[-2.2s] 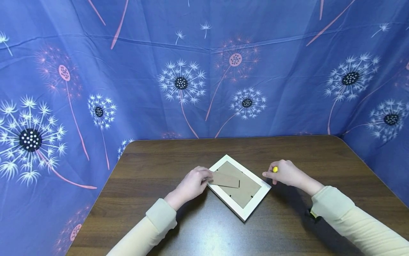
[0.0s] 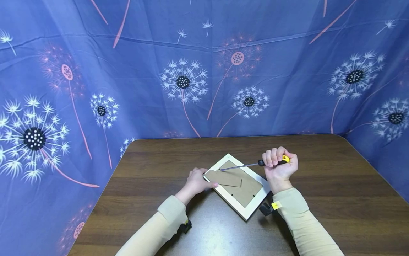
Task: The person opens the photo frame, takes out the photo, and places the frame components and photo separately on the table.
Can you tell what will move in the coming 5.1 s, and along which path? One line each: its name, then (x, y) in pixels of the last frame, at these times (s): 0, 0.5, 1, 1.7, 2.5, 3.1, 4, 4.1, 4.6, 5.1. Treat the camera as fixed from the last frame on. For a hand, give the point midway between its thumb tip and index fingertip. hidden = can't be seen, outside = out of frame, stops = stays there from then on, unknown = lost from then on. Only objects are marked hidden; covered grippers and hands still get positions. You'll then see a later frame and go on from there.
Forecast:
white photo frame with brown backing: (238, 186) (238, 185) (238, 185) (238, 185) (238, 185) (238, 185) (238, 191) (236, 190) (234, 189) (230, 189)
black and yellow screwdriver: (263, 163) (260, 165) (260, 165) (261, 174) (258, 180) (249, 163) (232, 135) (231, 130) hidden hidden

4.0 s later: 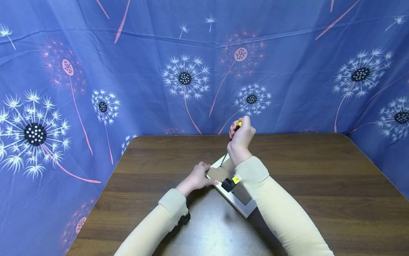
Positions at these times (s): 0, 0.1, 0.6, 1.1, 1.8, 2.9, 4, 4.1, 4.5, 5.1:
white photo frame with brown backing: (240, 189) (237, 188) (235, 187) (231, 187) (228, 187) (239, 183) stops
black and yellow screwdriver: (234, 133) (233, 128) hidden hidden hidden (252, 151) (277, 152) (279, 149) (288, 138) (257, 129)
left hand: (218, 175) (218, 175) (219, 176) (219, 177) (218, 175) (219, 175) (218, 173) (219, 174) (231, 190) (254, 211)
right hand: (242, 122) (239, 119) (229, 111) (225, 108) (223, 107) (274, 138) (304, 141) (305, 138) (294, 122) (252, 132)

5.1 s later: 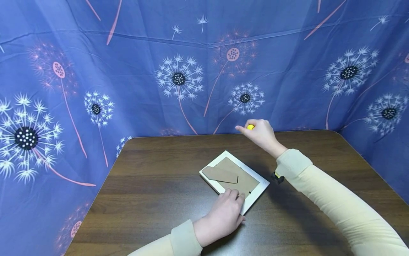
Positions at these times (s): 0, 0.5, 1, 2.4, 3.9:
black and yellow screwdriver: (251, 127) (237, 140) (231, 148) (230, 149) (235, 149)
right hand: (246, 131) (234, 146) (229, 153) (228, 154) (234, 154)

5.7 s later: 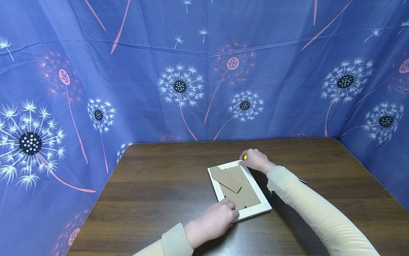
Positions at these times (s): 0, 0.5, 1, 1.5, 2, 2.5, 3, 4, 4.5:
black and yellow screwdriver: (245, 157) (249, 158) (251, 159) (253, 160) (255, 160) (258, 162) (259, 163) (263, 165) (264, 167)
left hand: (236, 225) (233, 224) (232, 223) (227, 219) (226, 216) (224, 213) (222, 211) (218, 206) (216, 204)
right hand: (245, 163) (248, 165) (249, 165) (252, 166) (254, 167) (256, 169) (258, 170) (261, 174) (263, 176)

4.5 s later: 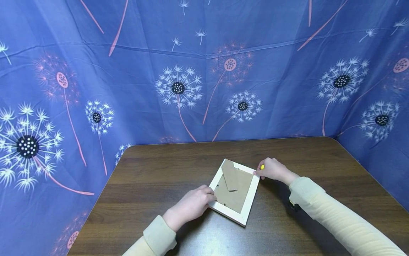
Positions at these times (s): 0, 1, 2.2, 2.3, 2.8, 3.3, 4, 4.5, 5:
black and yellow screwdriver: (263, 167) (265, 170) (267, 175) (268, 176) (268, 177) (269, 178) (292, 154) (280, 162) (268, 169)
left hand: (216, 204) (212, 198) (209, 193) (209, 193) (208, 191) (210, 191) (205, 188) (209, 190) (211, 191)
right hand: (262, 176) (264, 179) (266, 184) (266, 184) (266, 186) (267, 186) (299, 143) (312, 151) (299, 163)

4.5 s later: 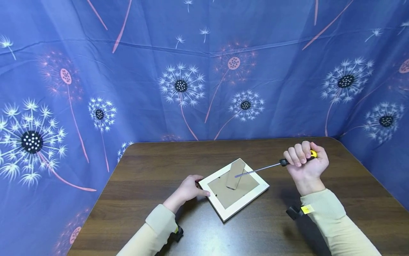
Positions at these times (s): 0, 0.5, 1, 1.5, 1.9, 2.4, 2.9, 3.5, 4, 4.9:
black and yellow screwdriver: (283, 162) (271, 169) (266, 172) (264, 173) (264, 175) (262, 185) (262, 189) (252, 170) (246, 161) (221, 168)
right hand: (316, 151) (302, 162) (295, 166) (292, 168) (293, 172) (292, 185) (289, 193) (276, 164) (266, 149) (235, 126)

